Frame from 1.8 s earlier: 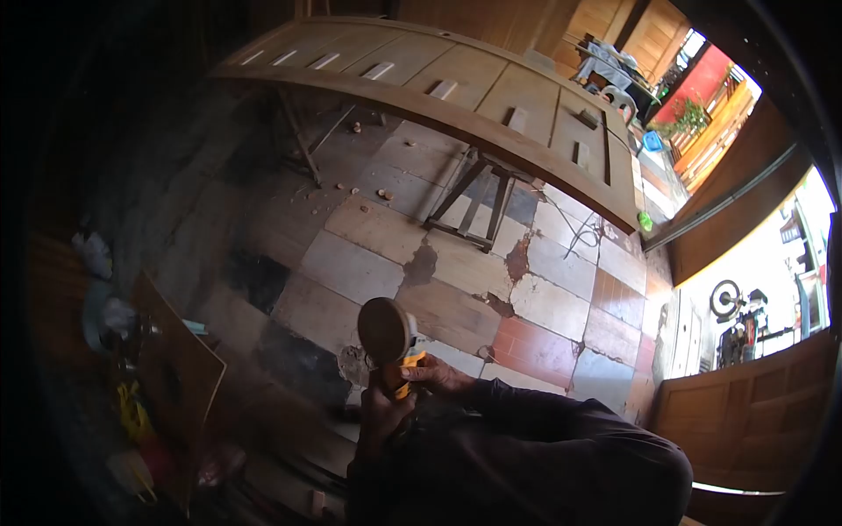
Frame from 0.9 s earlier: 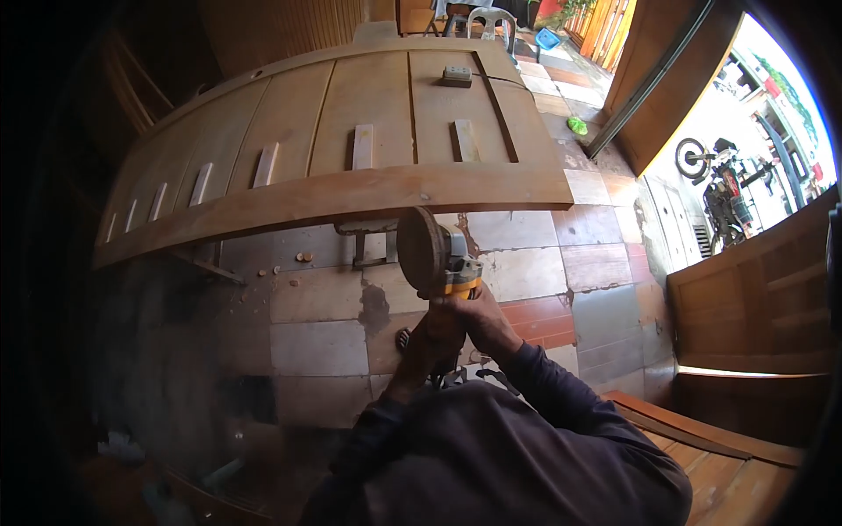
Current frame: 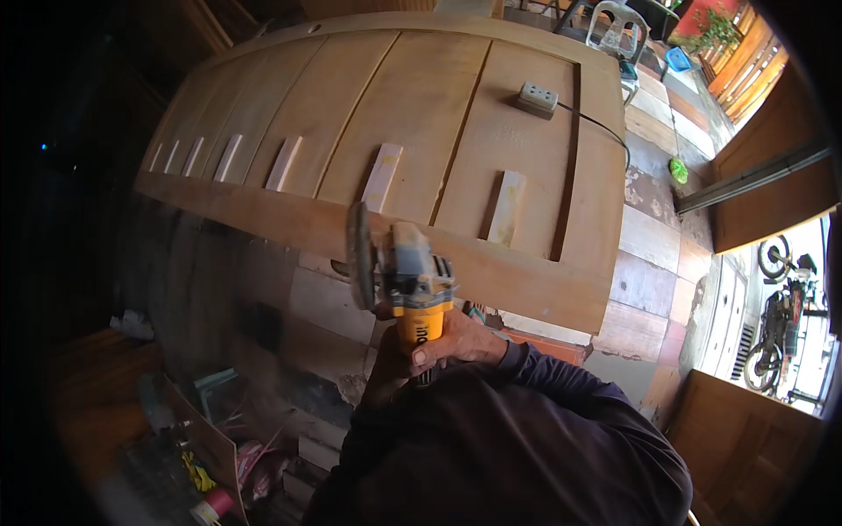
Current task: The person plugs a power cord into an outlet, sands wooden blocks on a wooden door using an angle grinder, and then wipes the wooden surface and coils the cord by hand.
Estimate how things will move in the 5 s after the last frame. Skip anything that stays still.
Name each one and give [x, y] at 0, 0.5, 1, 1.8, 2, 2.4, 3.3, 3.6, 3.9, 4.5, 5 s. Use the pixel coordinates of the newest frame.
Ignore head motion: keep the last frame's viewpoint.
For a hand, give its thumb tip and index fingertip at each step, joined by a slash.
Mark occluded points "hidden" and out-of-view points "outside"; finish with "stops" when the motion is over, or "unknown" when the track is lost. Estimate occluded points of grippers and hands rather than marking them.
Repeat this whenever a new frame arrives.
yellow angle grinder: [413, 292] [589, 295] [773, 393] [553, 358] [562, 356] [610, 339] [706, 313] [700, 323] [705, 301] [703, 299] [701, 288]
black power cord with plug: [449, 358] [485, 374] [543, 392] [490, 415] [489, 384] [520, 334] [468, 364] [473, 374] [528, 324] [558, 310] [586, 298]
left hand: [435, 353]/[436, 326] [468, 368]/[463, 371] [417, 403]/[405, 393] [536, 410]/[533, 402] [532, 401]/[540, 375] [424, 354]/[451, 341] [249, 413]/[245, 408] [203, 380]/[201, 367] [254, 107]/[244, 113] [524, 86]/[513, 81] [532, 76]/[525, 68]
right hand: [413, 358]/[391, 316] [576, 344]/[541, 297] [738, 393]/[732, 347] [575, 374]/[536, 370] [583, 377]/[535, 371] [634, 366]/[591, 354] [711, 319]/[698, 311] [705, 323]/[697, 319] [710, 302]/[698, 301] [704, 299]/[693, 299] [702, 290]/[690, 291]

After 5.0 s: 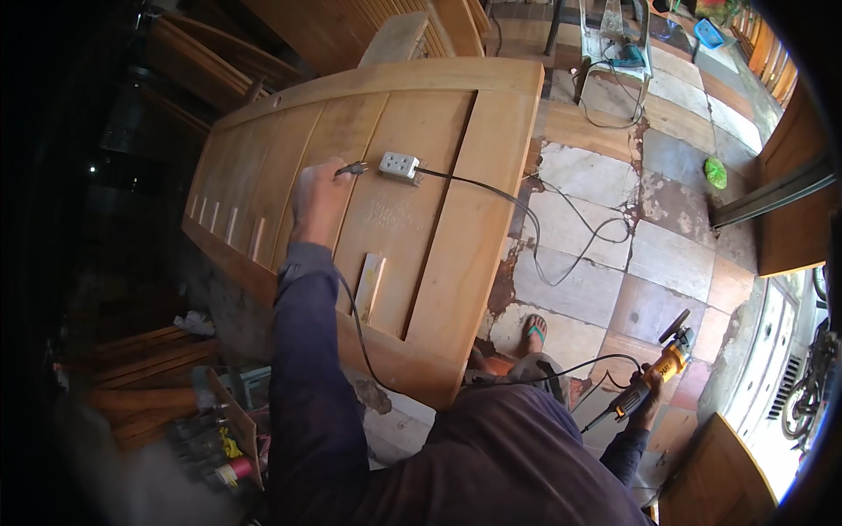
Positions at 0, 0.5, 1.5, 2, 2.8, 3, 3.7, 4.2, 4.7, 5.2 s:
yellow angle grinder: [662, 367] [663, 344] [686, 352] [641, 363] [638, 353] stops
black power cord with plug: [384, 385] [376, 414] [474, 252] [477, 251] [486, 256] [485, 257] [486, 259] [489, 247] [491, 246] [500, 245]
left hand: [343, 175]/[337, 168] [181, 378]/[173, 366] [344, 175]/[339, 174] [370, 147]/[368, 146] [378, 141]/[377, 137] [377, 151]/[377, 145] [372, 158]/[375, 155] [376, 160]/[362, 159] [378, 158]/[360, 165] [386, 151]/[373, 149]
right hand: [658, 372]/[648, 366] [659, 350]/[651, 350] [679, 359]/[676, 353] [633, 376]/[630, 370] [628, 368]/[627, 361] stops

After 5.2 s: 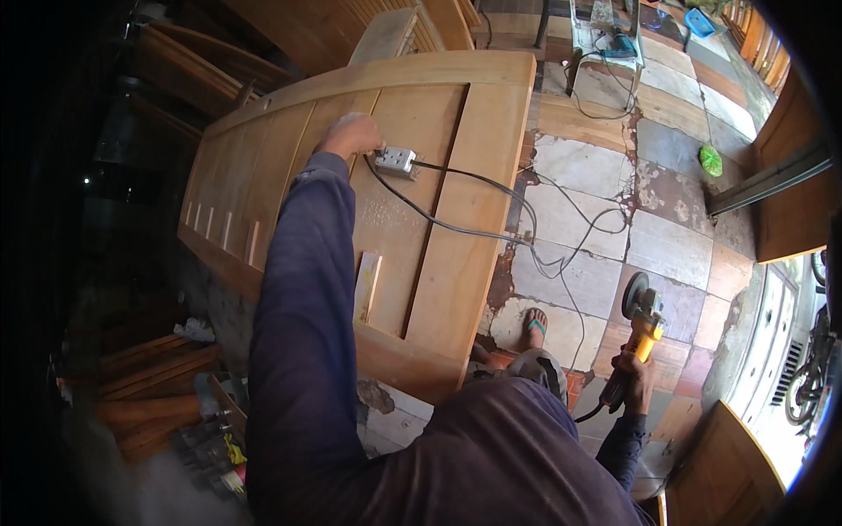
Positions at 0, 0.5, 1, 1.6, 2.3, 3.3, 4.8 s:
yellow angle grinder: [639, 338] [639, 337] [669, 347] [453, 314] [355, 351] [377, 310] [361, 372]
black power cord with plug: [497, 237] [498, 235] [504, 242] [432, 251] [413, 456] [401, 305] [400, 288]
white extension outlet box: [395, 162] [397, 162] [403, 133] stops
left hand: [379, 147]/[366, 145] [381, 150]/[372, 141] [376, 105]/[363, 114] [455, 362]/[459, 323] [359, 386]/[379, 357] [437, 396]/[448, 373] [374, 383]/[391, 368]
right hand: [628, 355]/[626, 349] [626, 354]/[626, 348] [649, 376]/[653, 343] [460, 364]/[458, 328] [368, 388]/[362, 357] [383, 328]/[375, 313] [379, 391]/[374, 365]

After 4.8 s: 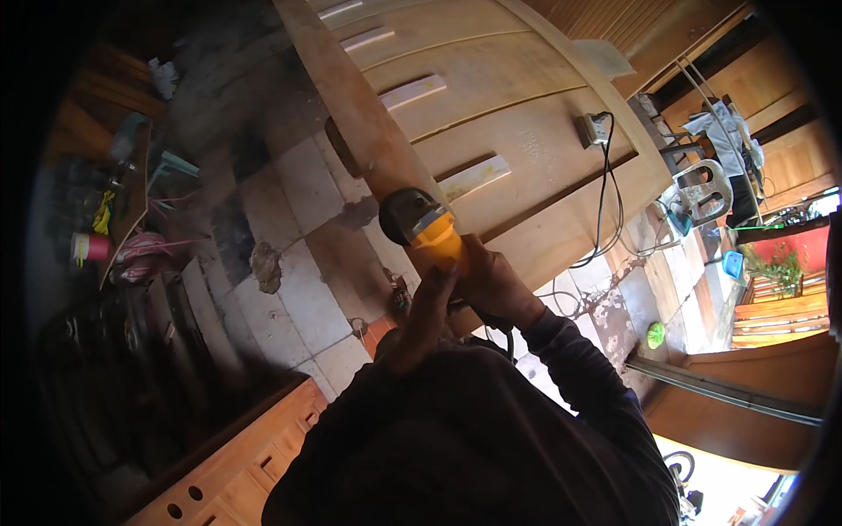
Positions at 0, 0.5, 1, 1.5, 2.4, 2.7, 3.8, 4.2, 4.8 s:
yellow angle grinder: [435, 243] [488, 205] [494, 201] [490, 201] [489, 197] [479, 204] [564, 276] [685, 264] hidden
black power cord with plug: [599, 224] [591, 214] [593, 208] [593, 207] [591, 207] [587, 205] [507, 385] [519, 412] [595, 154]
left hand: [451, 265]/[459, 264] [488, 225]/[499, 234] [497, 219]/[506, 233] [494, 222]/[503, 233] [494, 216]/[502, 228] [485, 226]/[494, 235] [531, 309]/[536, 320] [463, 407]/[473, 398] [542, 275]/[551, 239]
right hand: [447, 277]/[460, 248] [480, 241]/[503, 215] [495, 230]/[513, 211] [491, 231]/[510, 211] [490, 225]/[508, 209] [481, 234]/[499, 214] [543, 301]/[560, 285] [662, 296]/[667, 292] [767, 418]/[769, 416]

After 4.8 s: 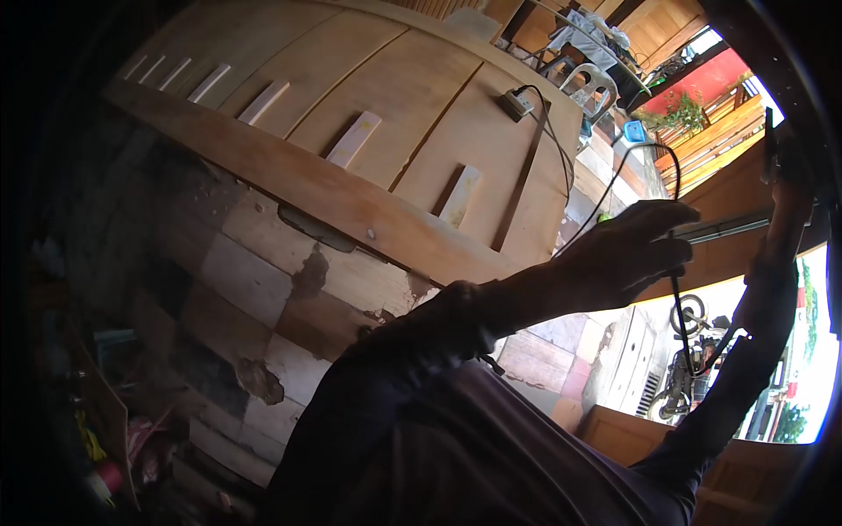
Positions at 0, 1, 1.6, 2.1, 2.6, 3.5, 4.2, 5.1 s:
yellow angle grinder: [787, 197] [367, 172] [365, 159] [366, 152] [345, 180] [362, 178] [374, 147] [431, 116]
black power cord with plug: [674, 197] [456, 283] [441, 271] [429, 264] [443, 286] [447, 287] [434, 261] [428, 269]
left hand: [669, 266]/[678, 252] [395, 286]/[398, 281] [389, 276]/[399, 276] [391, 272]/[389, 265] [381, 288]/[399, 282] [395, 295]/[394, 292] [399, 280]/[398, 281] [394, 291]/[391, 289]
right hand: [755, 256]/[754, 253] [387, 205]/[387, 169] [376, 186]/[380, 154] [375, 180]/[383, 150] [361, 210]/[361, 177] [380, 207]/[382, 176] [384, 177]/[390, 149] [428, 143]/[436, 133]

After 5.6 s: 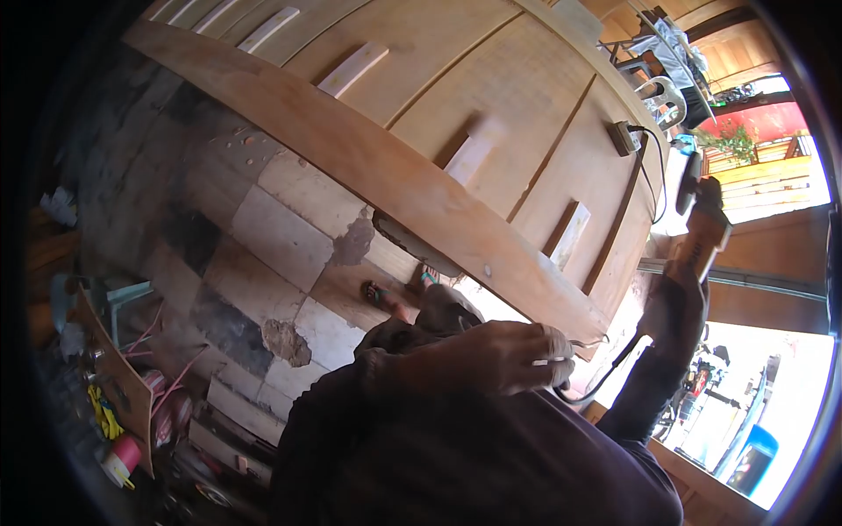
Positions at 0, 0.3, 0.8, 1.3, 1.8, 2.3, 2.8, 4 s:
yellow angle grinder: [695, 250] [713, 246] [565, 182] [509, 185] [526, 152] [541, 152] [536, 144] [683, 409]
black power cord with plug: [579, 394] [549, 306] [532, 300] [521, 301] [518, 277] [515, 274] [515, 279] [515, 389]
left hand: [537, 379]/[562, 365] [502, 290]/[508, 275] [485, 289]/[485, 278] [477, 297]/[479, 281] [482, 285]/[485, 271] [476, 289]/[481, 275] [477, 299]/[475, 287] [502, 358]/[507, 338]
right hand: [679, 263]/[677, 260] [681, 270]/[689, 248] [561, 220]/[570, 189] [515, 227]/[526, 191] [527, 186]/[538, 161] [538, 187]/[547, 167] [534, 176]/[546, 158] [664, 416]/[659, 410]

